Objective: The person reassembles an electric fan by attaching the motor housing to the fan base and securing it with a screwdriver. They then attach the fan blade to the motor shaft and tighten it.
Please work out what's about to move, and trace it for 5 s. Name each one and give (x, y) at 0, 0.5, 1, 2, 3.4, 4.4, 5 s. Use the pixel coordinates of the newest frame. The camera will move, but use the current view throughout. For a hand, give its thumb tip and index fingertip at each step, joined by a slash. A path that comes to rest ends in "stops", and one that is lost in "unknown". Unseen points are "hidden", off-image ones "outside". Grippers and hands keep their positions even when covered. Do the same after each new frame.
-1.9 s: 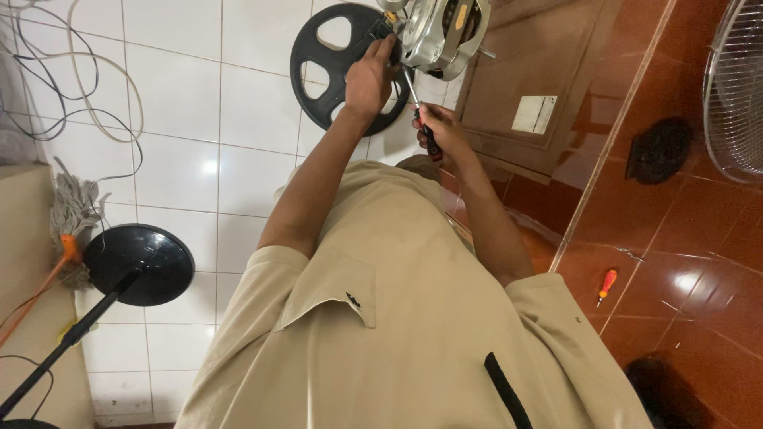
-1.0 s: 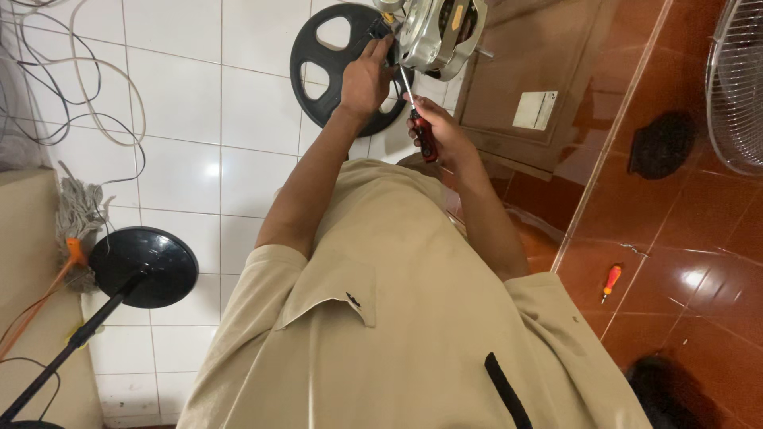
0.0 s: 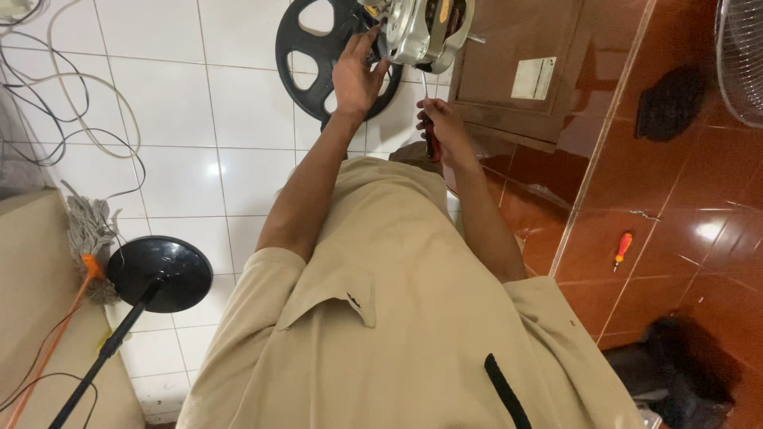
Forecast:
red and black screwdriver: (429, 123) (427, 130) (451, 145) (555, 161) (568, 166) (584, 158) (584, 158)
silver fan motor on stand: (428, 29) (403, 25) outside stops
left hand: (387, 61)/(377, 27) (369, 68)/(352, 44) (418, 117)/(419, 107) (480, 139)/(483, 129) (460, 118)/(465, 109) (434, 114)/(437, 107) (525, 79)/(538, 58)
right hand: (427, 103)/(418, 109) (426, 111)/(418, 115) (442, 123)/(434, 123) (521, 144)/(529, 139) (526, 151)/(533, 146) (492, 134)/(528, 145) (513, 90)/(522, 88)

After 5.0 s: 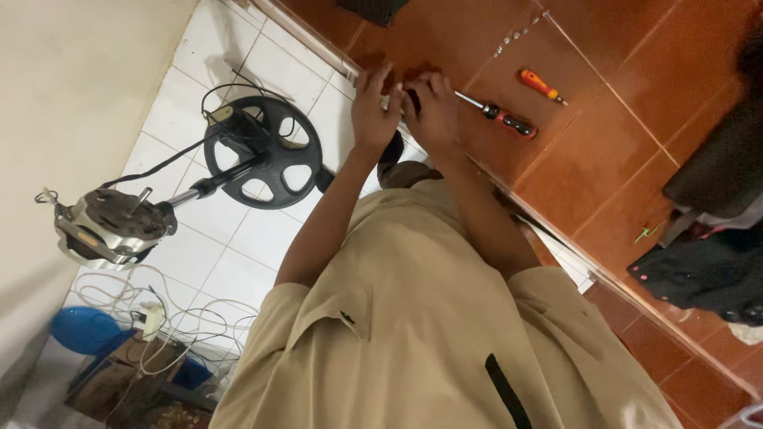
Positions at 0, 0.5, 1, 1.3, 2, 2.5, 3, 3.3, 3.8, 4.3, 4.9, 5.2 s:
black perforated motor cover: (374, 8) (374, 8) outside outside (380, 35) (386, 49) (385, 56) (388, 49) (397, 61) (353, 99) (366, 106) (371, 111)
silver fan motor on stand: (112, 228) (112, 228) (112, 228) (112, 228) (112, 228) (112, 228) (112, 228) (112, 228) (112, 228) (112, 228) (215, 173) (226, 165)
left hand: (399, 87)/(390, 64) (406, 23)/outside (412, 22)/outside (421, 36)/(346, 19) (401, 61)/(370, 65) (373, 67)/(374, 70) (375, 81)/(376, 80) (387, 80)/(389, 76) (396, 95)/(394, 83) (288, 142)/(250, 155) (242, 147)/(195, 186) (269, 135)/(227, 179)
right hand: (404, 98)/(409, 89) (417, 47)/(419, 41) (416, 49)/(417, 44) (418, 50)/(420, 48) (426, 45)/(429, 46) (428, 45)/(435, 52) (424, 49)/(433, 52) (430, 40)/(436, 42) (429, 41)/(424, 36) (385, 81)/(377, 80) (397, 87)/(385, 93) (400, 88)/(384, 94)

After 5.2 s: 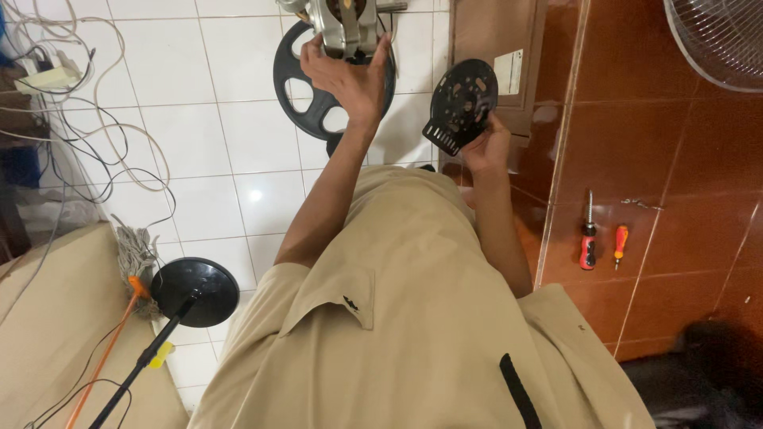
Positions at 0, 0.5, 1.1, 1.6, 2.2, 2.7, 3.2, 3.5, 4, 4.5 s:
black perforated motor cover: (463, 104) (471, 105) (465, 122) (466, 104) (441, 64) (441, 82) (423, 82) (422, 84) (422, 91) (419, 105)
silver fan motor on stand: (346, 24) (362, 28) (366, 10) (357, 8) (362, 12) (353, 20) outside outside outside outside
left hand: (388, 39)/(317, 35) (380, 69)/(325, 52) (373, 57)/(328, 32) (355, 44)/(342, 24) (356, 46)/(347, 19) (346, 35)/(330, 3) (364, 22)/(358, 10) (352, 8)/outside (334, 4)/outside (346, 13)/outside
right hand: (492, 109)/(477, 101) (502, 107)/(481, 96) (496, 125)/(474, 114) (461, 42)/(427, 39) (446, 57)/(414, 21) (407, 33)/(404, 58) (395, 20)/(369, 32) (393, 19)/(372, 40) (396, 24)/(371, 35) (388, 42)/(372, 64)

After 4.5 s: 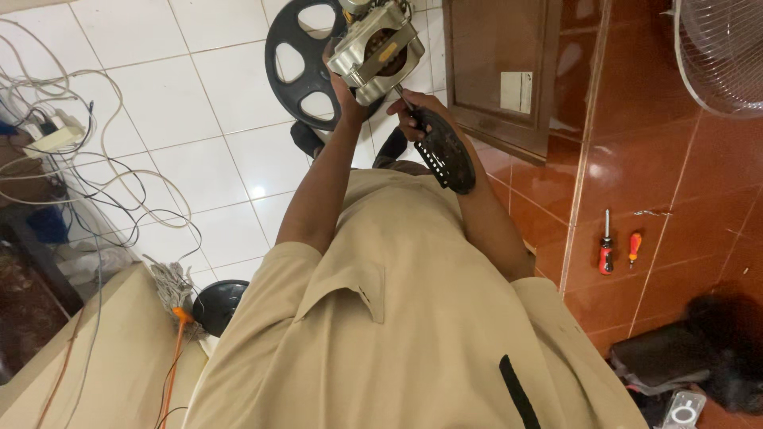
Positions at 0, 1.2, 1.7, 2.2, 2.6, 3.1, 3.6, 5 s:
black perforated motor cover: (445, 150) (439, 150) (431, 147) (397, 170) (396, 161) (400, 163) (404, 148) (374, 66)
silver fan motor on stand: (378, 54) (361, 41) (363, 58) (369, 55) (381, 66) (386, 70) (409, 67) (412, 67)
left hand: (355, 57)/(338, 41) (370, 52)/(351, 30) (363, 54)/(348, 33) (360, 47)/(345, 22) (378, 55)/(362, 28) (370, 57)/(332, 26) (345, 85)/(318, 51) (366, 88)/(359, 72)
right hand: (408, 92)/(393, 114) (406, 94)/(390, 110) (411, 82)/(390, 105) (366, 108)/(368, 100) (369, 106)/(368, 100) (365, 101)/(384, 116) (377, 90)/(399, 106) (412, 40)/(415, 46)

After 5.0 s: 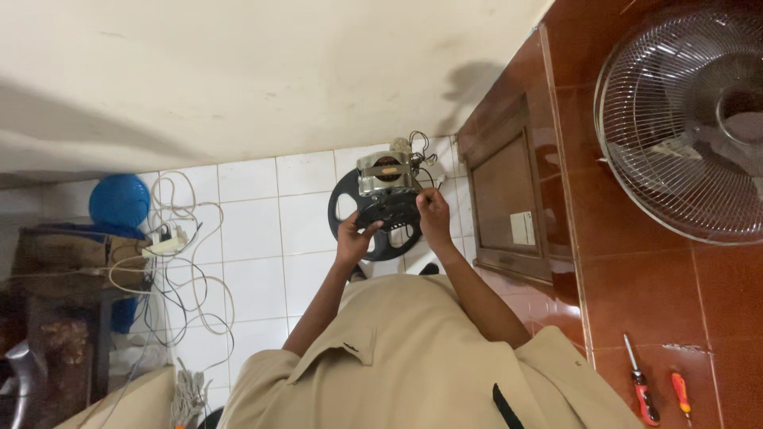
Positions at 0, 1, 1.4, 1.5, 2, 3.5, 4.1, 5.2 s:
red and black screwdriver: (640, 381) (640, 381) (640, 381) (640, 381) (640, 381) (640, 381) (640, 381) (446, 250)
black perforated motor cover: (390, 211) (375, 193) (362, 193) (362, 191) (187, 106) stops
small silver screw: hidden hidden hidden hidden hidden (533, 276) (533, 276) (462, 206)
left hand: (382, 224)/(377, 213) (358, 196)/(341, 175) (348, 197)/(332, 179) (347, 196)/(331, 177) (357, 226)/(333, 210) (423, 287)/(425, 280) (426, 233)/(429, 225) (456, 207)/(458, 204)
right hand: (416, 195)/(420, 199) (399, 189)/(402, 179) (386, 189)/(388, 175) (385, 189)/(388, 174) (402, 213)/(417, 190) (436, 287)/(439, 281) (432, 239)/(434, 235) (446, 234)/(448, 231)

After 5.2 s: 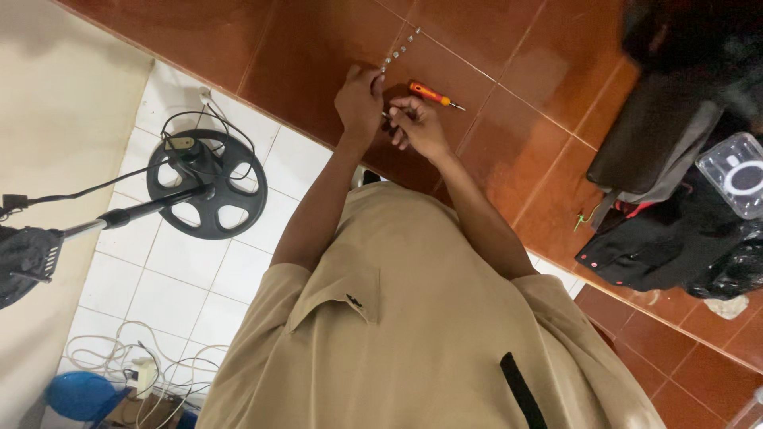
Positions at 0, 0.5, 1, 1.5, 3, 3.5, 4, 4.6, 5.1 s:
red and black screwdriver: (407, 123) (399, 124) (402, 124) (400, 131) (399, 134) (411, 137) (430, 133) (431, 151) (445, 146)
small silver screw: (383, 70) (356, 77) (356, 79) (342, 76) hidden (341, 68) (341, 68) (341, 68) hidden
small silver screw: (387, 61) (387, 61) (387, 61) (387, 61) (387, 61) (384, 79) (358, 88) (406, 117) (421, 116)
left hand: (379, 77)/(377, 72) (356, 75)/(355, 75) (357, 78)/(356, 78) (334, 77)/(339, 72) (348, 74)/(344, 60) (385, 85)/(384, 78) (352, 92)/(357, 87) (393, 112)/(400, 107) (402, 119)/(408, 114)
right hand: (394, 111)/(392, 106) (397, 112)/(395, 108) (396, 117)/(396, 112) (396, 141)/(399, 121) (393, 142)/(397, 124) (404, 144)/(408, 126) (423, 139)/(425, 126) (429, 159)/(430, 146) (446, 153)/(442, 141)

